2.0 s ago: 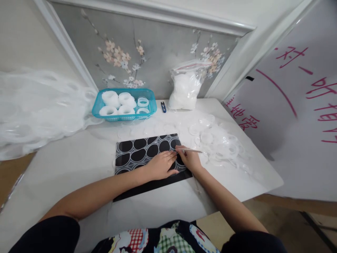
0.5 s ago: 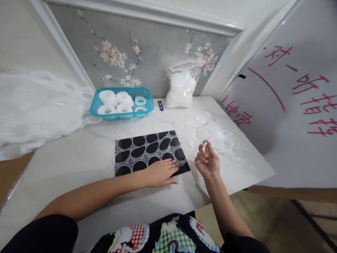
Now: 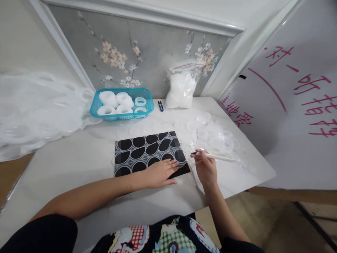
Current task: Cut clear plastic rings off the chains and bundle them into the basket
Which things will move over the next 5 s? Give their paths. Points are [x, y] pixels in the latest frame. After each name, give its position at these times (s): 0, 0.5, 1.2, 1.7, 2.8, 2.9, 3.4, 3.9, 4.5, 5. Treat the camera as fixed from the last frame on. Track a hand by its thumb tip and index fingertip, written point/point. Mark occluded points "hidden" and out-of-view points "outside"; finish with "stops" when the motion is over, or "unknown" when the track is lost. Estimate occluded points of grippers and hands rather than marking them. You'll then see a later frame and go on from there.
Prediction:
white craft knife: [213, 156] [202, 157] [188, 174] [209, 147] [191, 165] [191, 166] [178, 174] [199, 152] [173, 168] [168, 182]
bunch of clear plastic rings: hidden hidden hidden hidden hidden hidden [182, 164] [185, 157] hidden hidden
left hand: [177, 183]/[179, 168] [178, 185]/[180, 169] [177, 202]/[180, 169] [168, 198]/[171, 177] [169, 200]/[171, 177] [169, 200]/[171, 177] [168, 208]/[171, 178] [156, 222]/[161, 201] [157, 205]/[160, 185] [155, 216]/[160, 183]
right hand: [201, 151]/[197, 153] [184, 158]/[182, 159] [184, 164]/[179, 159] [200, 142]/[197, 143] [173, 168]/[172, 169] [174, 168]/[172, 168] [177, 167]/[172, 164] [187, 147]/[187, 148] [160, 173]/[160, 173] [164, 171]/[161, 167]

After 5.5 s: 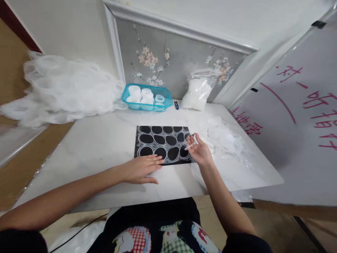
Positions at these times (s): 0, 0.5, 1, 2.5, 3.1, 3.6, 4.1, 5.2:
white craft knife: [192, 145] [178, 151] [172, 161] [160, 154] [161, 153] [162, 158] [176, 116] [214, 126]
bunch of clear plastic rings: [192, 143] hidden hidden hidden hidden [158, 155] hidden [190, 139]
left hand: [157, 184]/[163, 168] [151, 179]/[156, 167] [152, 185]/[157, 169] [155, 187]/[149, 170] [155, 186]/[149, 171] [155, 186]/[148, 171] [152, 175]/[143, 174] [170, 155]/[164, 138]
right hand: [194, 134]/[195, 135] [161, 156]/[160, 158] [159, 164]/[156, 163] [146, 162]/[145, 164] [147, 162]/[146, 163] [148, 165]/[144, 166] [173, 114]/[172, 117] [203, 122]/[196, 123]

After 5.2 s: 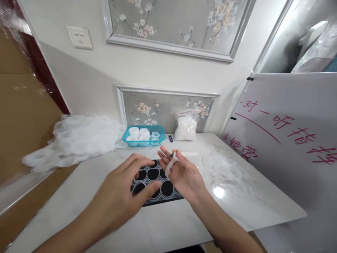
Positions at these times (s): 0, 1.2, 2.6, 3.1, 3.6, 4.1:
white craft knife: [185, 154] [179, 175] [179, 175] [179, 175] [179, 175] hidden
bunch of clear plastic rings: [171, 167] [158, 173] [162, 186] [162, 189] [164, 193] [162, 149]
left hand: [155, 181]/[151, 167] [160, 172]/[160, 180] [161, 201]/[158, 207] [161, 209]/[159, 212] [160, 225]/[162, 217] [158, 168]/[158, 153]
right hand: [177, 152]/[174, 153] [170, 164]/[152, 171] [197, 177]/[163, 172] [206, 178]/[163, 173] [165, 196]/[163, 172] [161, 142]/[159, 140]

